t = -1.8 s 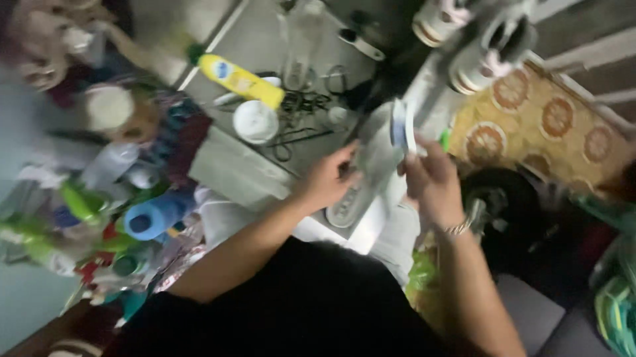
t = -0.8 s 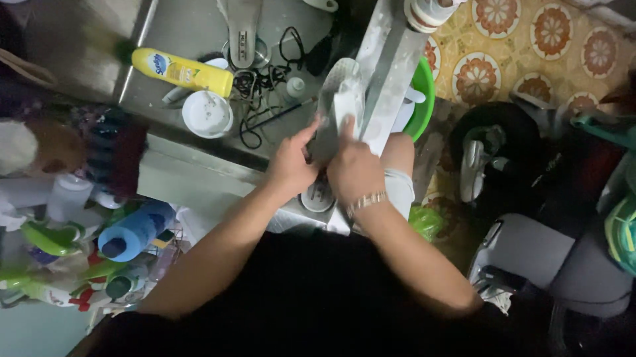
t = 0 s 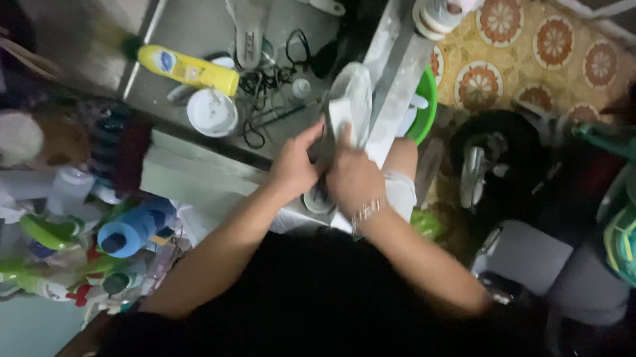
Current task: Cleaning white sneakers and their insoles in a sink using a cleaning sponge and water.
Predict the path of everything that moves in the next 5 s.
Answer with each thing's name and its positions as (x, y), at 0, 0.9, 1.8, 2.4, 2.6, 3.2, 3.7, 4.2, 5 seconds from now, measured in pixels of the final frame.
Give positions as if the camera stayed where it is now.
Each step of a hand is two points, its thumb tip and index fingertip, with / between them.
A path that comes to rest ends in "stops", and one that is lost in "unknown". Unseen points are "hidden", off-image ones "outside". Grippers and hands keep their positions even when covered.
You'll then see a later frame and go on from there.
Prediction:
white insole with black logo: (333, 139) (334, 134) (336, 135) (336, 137) (335, 143) (336, 143) (331, 143) (334, 137) (299, 139)
white scrub brush with blue bristles: (340, 119) (361, 96) (366, 76) (341, 122) (362, 68) (339, 128) (350, 81) (368, 56) (385, 96)
left hand: (327, 157)/(324, 114) (328, 163)/(319, 113) (329, 166)/(320, 114) (329, 162)/(323, 118) (334, 164)/(323, 115) (327, 168)/(323, 125) (329, 166)/(321, 123) (329, 163)/(320, 126) (228, 129)/(224, 109)
right hand: (337, 165)/(354, 122) (353, 138)/(370, 95) (362, 117)/(378, 75) (344, 157)/(353, 117) (350, 108)/(374, 67) (341, 167)/(348, 125) (346, 124)/(361, 83) (364, 93)/(372, 64) (370, 149)/(372, 115)

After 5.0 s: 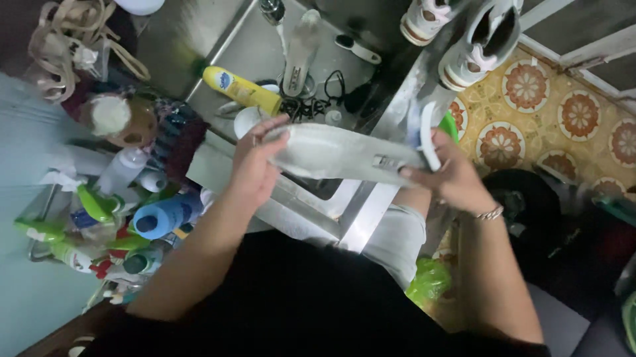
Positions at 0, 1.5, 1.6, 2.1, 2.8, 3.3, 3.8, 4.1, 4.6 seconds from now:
white insole with black logo: (343, 155) (366, 152) (362, 149) (363, 147) (363, 145) (365, 145) (365, 144) stops
white scrub brush with blue bristles: (425, 132) (384, 173) (386, 144) (379, 177) (385, 165) (378, 174) (384, 159) (383, 174) (365, 175)
left hand: (287, 134)/(287, 118) (366, 193)/(372, 138) (366, 189)/(370, 137) (366, 192)/(370, 139) (367, 193)/(372, 138) (367, 191)/(371, 137) (366, 193)/(370, 137) (366, 193)/(371, 135) (357, 194)/(368, 135)
right hand: (404, 176)/(410, 147) (386, 205)/(392, 171) (383, 183)/(395, 156) (379, 210)/(390, 177) (373, 206)/(396, 171) (382, 200)/(390, 168) (378, 200)/(393, 167) (384, 212)/(388, 174) (376, 202)/(373, 171)

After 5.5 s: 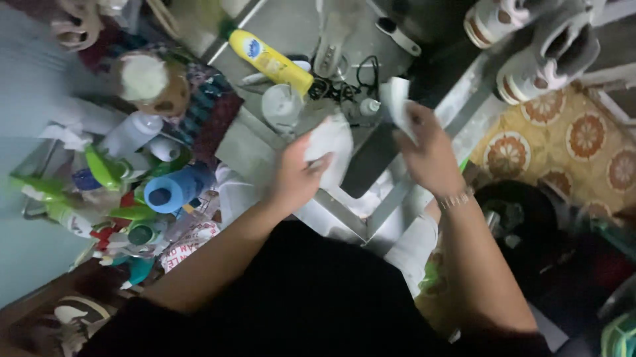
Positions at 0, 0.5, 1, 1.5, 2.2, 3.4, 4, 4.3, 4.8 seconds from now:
white insole with black logo: (328, 144) (248, 154) (382, 147) (404, 159) (398, 154) (401, 151) stops
white scrub brush with blue bristles: (399, 107) (421, 103) (445, 99) (426, 138) (402, 143) (411, 127) (412, 132) (411, 126) (432, 125)
left hand: (333, 156)/(329, 123) (242, 182)/(241, 163) (362, 172)/(371, 137) (377, 188)/(394, 141) (373, 185)/(382, 168) (376, 184)/(378, 175) (390, 184)/(406, 160) (389, 183)/(407, 160) (385, 183)/(404, 163)
right hand: (393, 133)/(402, 109) (288, 123)/(292, 114) (451, 138)/(448, 96) (418, 168)/(421, 142) (403, 170)/(423, 139) (414, 168)/(438, 122) (433, 160)/(434, 132) (434, 155)/(435, 157) (431, 158)/(434, 157)

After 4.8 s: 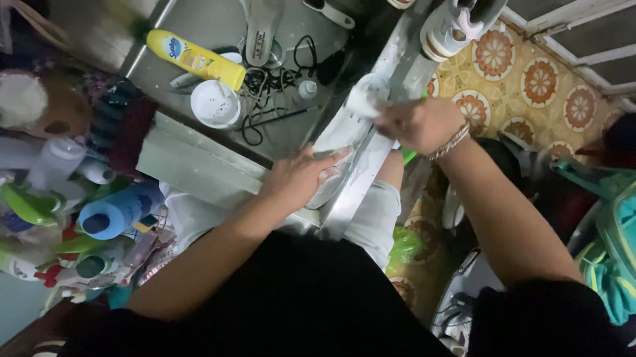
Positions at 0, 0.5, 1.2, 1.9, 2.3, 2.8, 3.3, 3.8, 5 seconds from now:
white insole with black logo: (345, 137) (347, 132) (344, 137) (344, 136) (342, 138) (341, 141) (341, 140) (330, 123) (339, 139)
white scrub brush with blue bristles: (368, 105) (339, 141) (376, 116) (346, 137) (378, 89) (352, 120) (406, 74) (384, 133) (351, 133)
left hand: (334, 174)/(348, 149) (332, 173)/(335, 165) (334, 176)/(323, 169) (333, 174)/(335, 162) (332, 175)/(333, 153) (332, 175)/(333, 156) (334, 176)/(329, 159) (324, 148)/(327, 123) (324, 188)/(326, 169)
right hand: (374, 139)/(377, 137) (367, 153)/(362, 149) (389, 129)/(386, 116) (388, 134)/(382, 125) (380, 128)/(381, 118) (359, 142)/(354, 130) (401, 103)/(405, 82) (341, 164)/(360, 166) (361, 152)/(352, 136)

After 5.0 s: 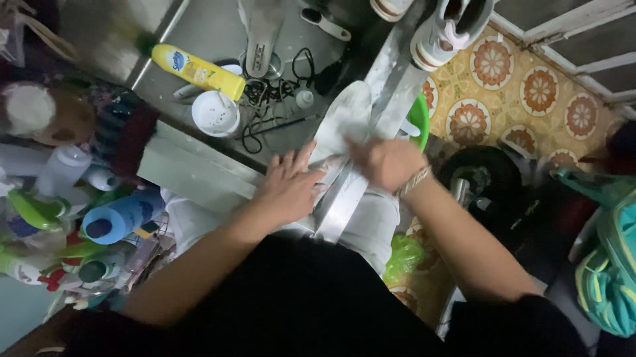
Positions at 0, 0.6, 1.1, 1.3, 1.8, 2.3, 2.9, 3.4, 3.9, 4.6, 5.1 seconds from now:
white scrub brush with blue bristles: (348, 139) (327, 151) (327, 146) (358, 100) (364, 97) (358, 102) (352, 103) (343, 111) (325, 146) (368, 99) (336, 134)
left hand: (321, 191)/(323, 172) (322, 187)/(322, 172) (322, 188)/(323, 174) (320, 190)/(323, 175) (318, 191)/(334, 167) (317, 188)/(323, 173) (320, 187)/(330, 167) (319, 188)/(325, 171) (322, 189)/(322, 181) (318, 190)/(319, 181) (319, 191)/(317, 177)
right hand: (357, 157)/(349, 141) (353, 170)/(345, 165) (367, 159)/(369, 157) (374, 135)/(372, 130) (377, 115)/(374, 103) (378, 133)/(373, 125) (379, 114)/(369, 108) (389, 134)/(386, 124) (357, 159)/(336, 147) (373, 122)/(373, 105) (345, 167)/(345, 135)

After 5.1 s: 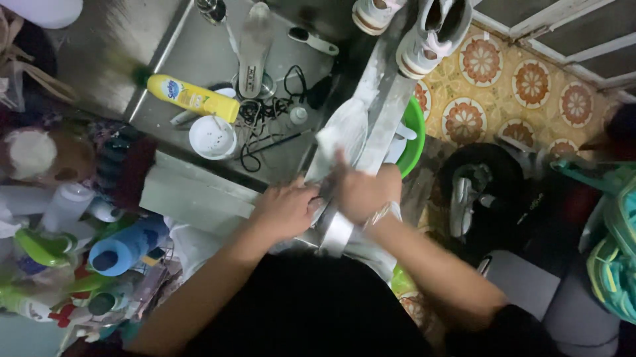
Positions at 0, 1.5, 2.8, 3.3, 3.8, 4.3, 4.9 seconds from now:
white insole with black logo: (335, 159) (339, 150) (339, 152) (339, 153) (334, 158) (327, 154) (246, 91)
white scrub brush with blue bristles: (331, 147) (329, 155) (331, 146) (335, 134) (348, 141) (402, 101) (298, 42)
left hand: (318, 203)/(316, 190) (320, 206)/(319, 185) (322, 206)/(329, 185) (319, 204)/(325, 191) (323, 205)/(326, 184) (315, 194)/(315, 173) (242, 114)/(212, 78)
right hand: (343, 178)/(339, 147) (332, 193)/(342, 158) (335, 186)/(343, 146) (342, 174)/(347, 139) (351, 173)/(351, 143) (396, 140)/(405, 117) (258, 77)/(263, 62)

